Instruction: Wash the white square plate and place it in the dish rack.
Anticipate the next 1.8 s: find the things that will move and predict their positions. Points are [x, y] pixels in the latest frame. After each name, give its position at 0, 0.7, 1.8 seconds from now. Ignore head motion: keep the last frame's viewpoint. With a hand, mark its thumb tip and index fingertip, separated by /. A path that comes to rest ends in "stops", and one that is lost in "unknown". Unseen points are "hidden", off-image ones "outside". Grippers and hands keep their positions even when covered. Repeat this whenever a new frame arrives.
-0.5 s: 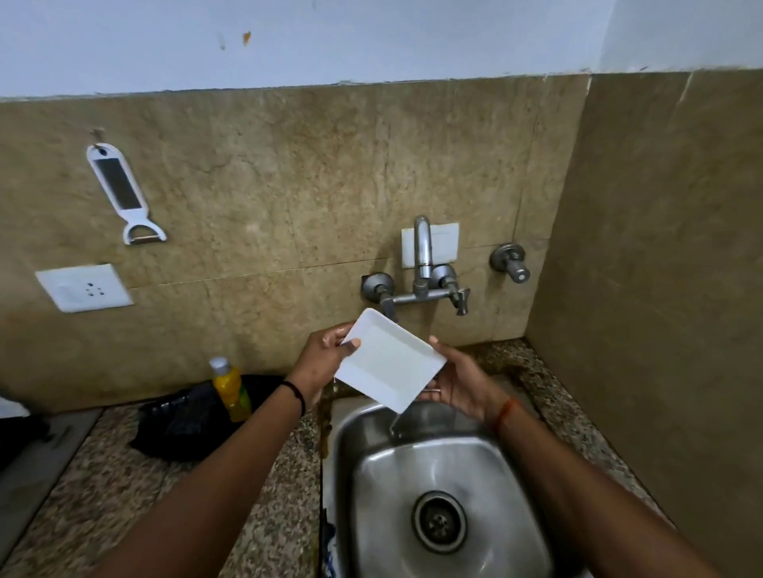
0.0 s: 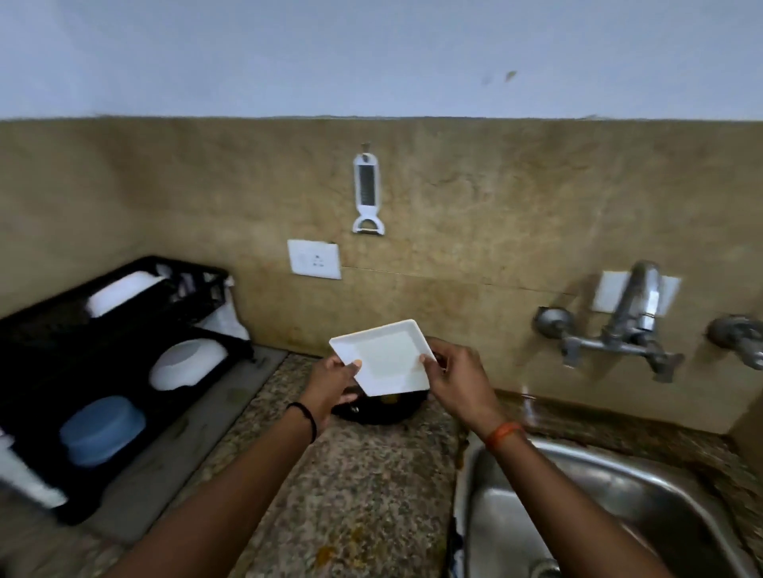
white square plate: [385, 358] [63, 275] [48, 324]
left hand: [358, 361]/[360, 361] [63, 360]/[66, 356] [69, 368]/[74, 354]
right hand: [427, 357]/[413, 347] [114, 274]/[78, 247] [69, 315]/[51, 304]

